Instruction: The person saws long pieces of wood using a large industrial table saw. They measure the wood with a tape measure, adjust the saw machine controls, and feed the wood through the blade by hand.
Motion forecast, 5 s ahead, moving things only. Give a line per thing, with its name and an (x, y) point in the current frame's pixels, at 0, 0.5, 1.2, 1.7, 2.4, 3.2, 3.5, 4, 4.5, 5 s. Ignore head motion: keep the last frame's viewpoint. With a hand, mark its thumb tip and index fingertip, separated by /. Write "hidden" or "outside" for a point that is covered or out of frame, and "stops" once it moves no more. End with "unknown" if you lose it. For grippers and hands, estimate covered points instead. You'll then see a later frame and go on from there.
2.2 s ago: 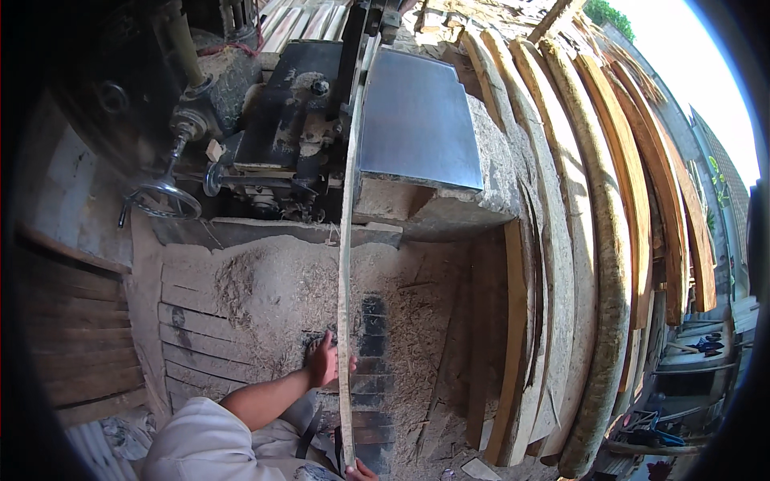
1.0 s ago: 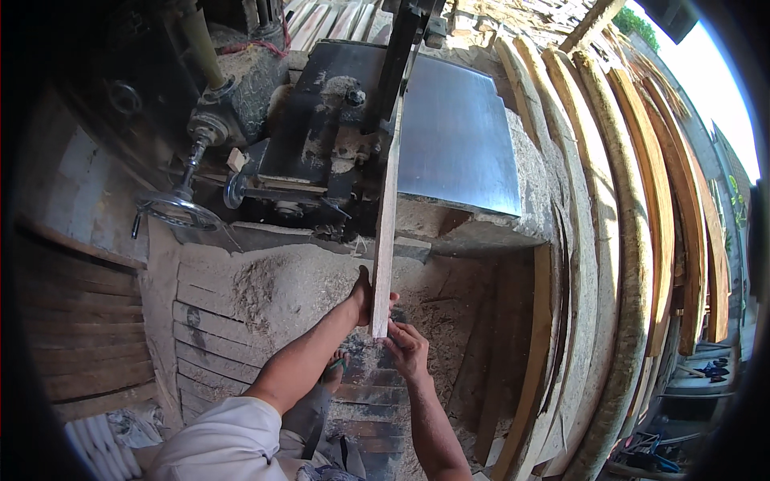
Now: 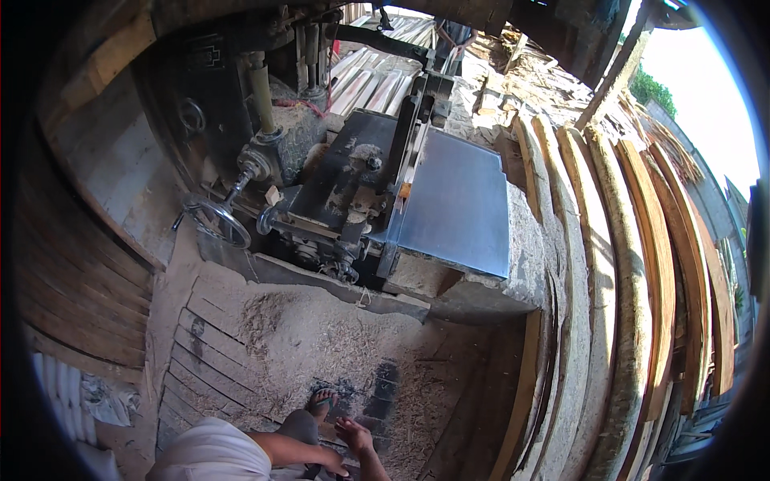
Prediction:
left hand: (347, 477)/(340, 468) (334, 479)/(323, 458) (401, 472)/(392, 467) (490, 466)/(479, 465) outside unknown
right hand: (346, 423)/(344, 418) outside outside outside outside outside outside unknown

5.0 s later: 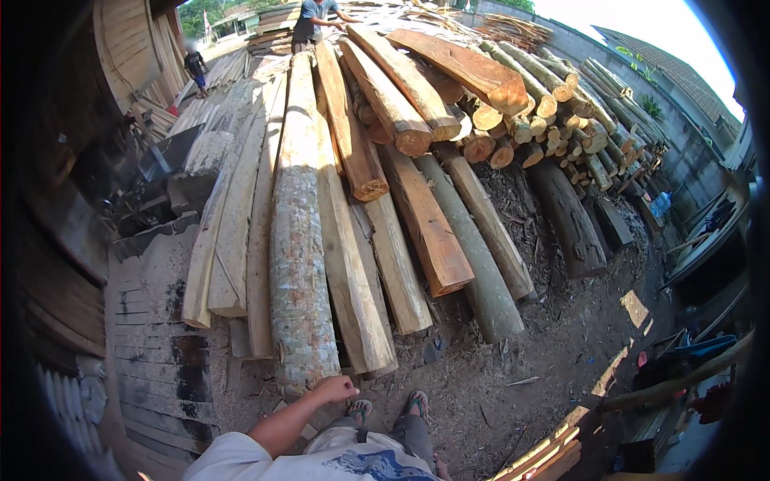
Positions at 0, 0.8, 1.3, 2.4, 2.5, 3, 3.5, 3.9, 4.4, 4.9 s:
left hand: (357, 394)/(349, 391) (323, 417)/(322, 424) (283, 390)/(284, 397) (331, 420)/(332, 425) (345, 425)/(343, 429) (315, 424)/(317, 430) (294, 406)/(293, 411) (288, 391)/(289, 396) (321, 403)/(320, 408) (339, 409)/(337, 415)
right hand: (427, 452)/(427, 457) (415, 377)/(416, 382) (410, 361)/(413, 366) (431, 386)/(436, 391) (439, 388)/(444, 393) (402, 370)/(406, 374) (395, 372)/(400, 378) (411, 381)/(414, 387) (430, 384)/(432, 390) (445, 384)/(447, 390)

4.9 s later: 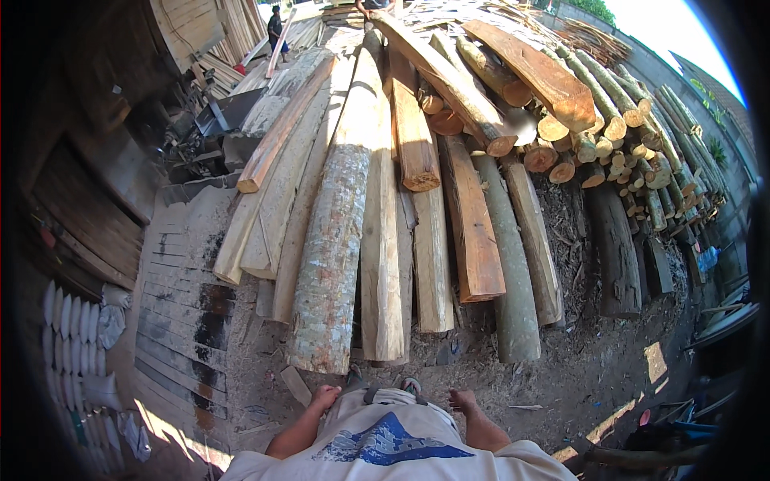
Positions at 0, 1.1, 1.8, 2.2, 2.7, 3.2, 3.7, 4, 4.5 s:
left hand: (341, 389)/(338, 394) (302, 373)/(301, 378) (317, 448)/(321, 456) (271, 417)/(274, 421) (259, 436)/(262, 440) (197, 378)/(199, 381) (189, 340)/(189, 340) (155, 324)/(159, 329) (186, 313)/(187, 318)
right hand: (450, 391)/(451, 398) (408, 371)/(412, 378) (405, 376)/(413, 381) (371, 379)/(380, 384) (296, 361)/(309, 364) (258, 331)/(270, 333) (251, 313)/(256, 319) (248, 334)/(251, 331) (232, 254)/(235, 263)

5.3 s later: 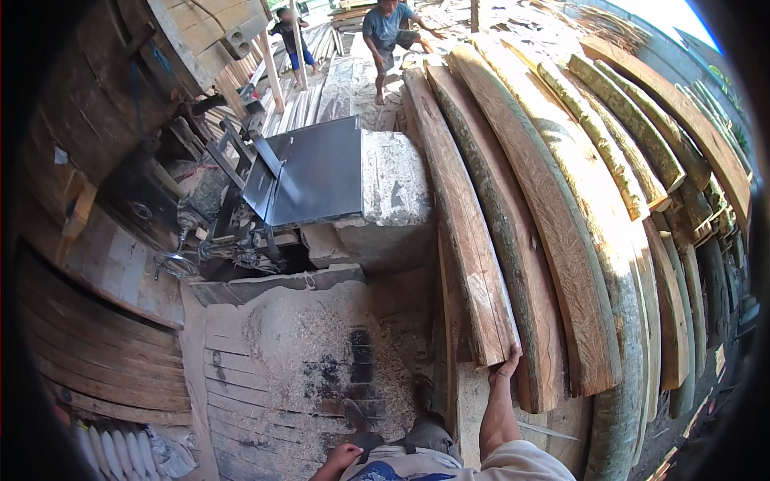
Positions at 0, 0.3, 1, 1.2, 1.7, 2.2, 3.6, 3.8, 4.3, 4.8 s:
thick reddish-brown timber beam: (461, 204) (457, 203) (448, 218) (398, 235) (301, 239) (312, 219) (320, 231) (322, 236) (317, 246) (314, 270)
left hand: (358, 449)/(356, 450) (333, 409)/(332, 411) (332, 434)/(334, 439) (326, 401)/(327, 403) (314, 364)/(322, 368) (257, 243)/(253, 245) (342, 362)/(303, 335) (337, 361)/(308, 336) (325, 360)/(304, 335) (275, 333)/(308, 332)
right hand: (517, 345)/(512, 341) (520, 342)/(513, 337) (520, 339)/(498, 332) (473, 350)/(458, 342) (361, 388)/(358, 383) (387, 382)/(395, 383) (360, 362)/(344, 356) (359, 360)/(339, 355) (352, 362)/(335, 356) (331, 346)/(331, 340)

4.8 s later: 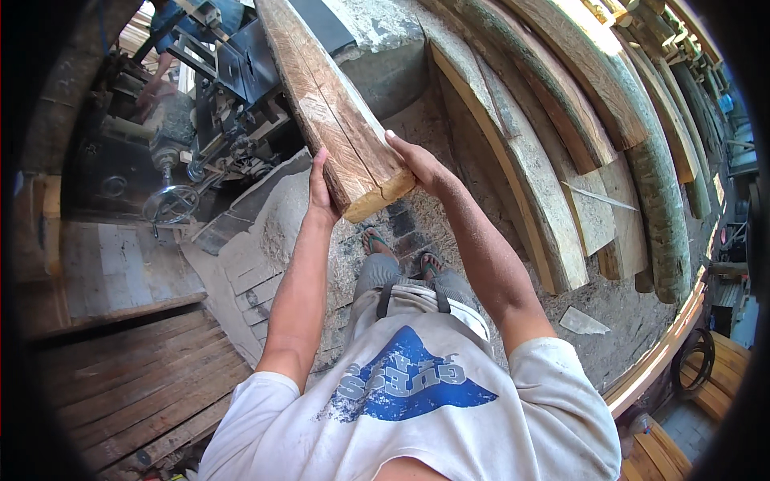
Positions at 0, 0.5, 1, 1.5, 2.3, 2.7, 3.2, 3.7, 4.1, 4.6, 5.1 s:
thick reddish-brown timber beam: (325, 102) (297, 89) (305, 145) (364, 327) (445, 475) outside outside outside (402, 472) (367, 443) (313, 373)
left hand: (321, 149)/(351, 146) (321, 172)/(341, 168) (397, 288)/(398, 273) (438, 390)/(440, 371) (468, 466)/(471, 449) (479, 479)/(478, 463) (476, 473)/(474, 458) (468, 470)/(467, 453) (460, 465)/(460, 452) (447, 448)/(446, 432) (425, 418)/(426, 405)
right hand: (388, 136)/(379, 145) (374, 174)/(370, 159) (400, 218)/(394, 209) (447, 340)/(439, 318) (476, 438)/(475, 415) (488, 457)/(486, 435) (481, 448)/(482, 424) (472, 447)/(472, 422) (464, 437)/(467, 410) (449, 419)/(448, 396) (426, 379)/(424, 357)

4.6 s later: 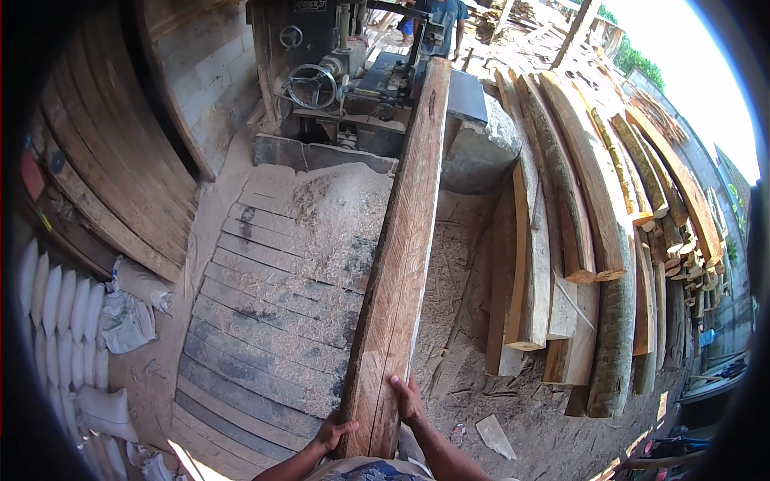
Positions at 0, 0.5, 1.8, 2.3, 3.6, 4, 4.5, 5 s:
thick reddish-brown timber beam: (405, 247) (410, 180) (429, 76) (431, 68) (439, 45) (439, 45) (439, 45) (452, 127)
left hand: (356, 425)/(358, 414) (366, 368)/(368, 365) (413, 174)/(411, 183) (425, 125)/(423, 138) (370, 194)/(364, 208) (383, 163)/(371, 174) (405, 117)/(400, 137) (456, 200)/(433, 202)
right hand: (394, 378)/(398, 365) (405, 320)/(405, 313) (438, 155)/(434, 161) (440, 143)/(447, 143) (469, 183)/(473, 181) (466, 177)/(473, 174) (445, 138)/(460, 134) (465, 228)/(453, 237)

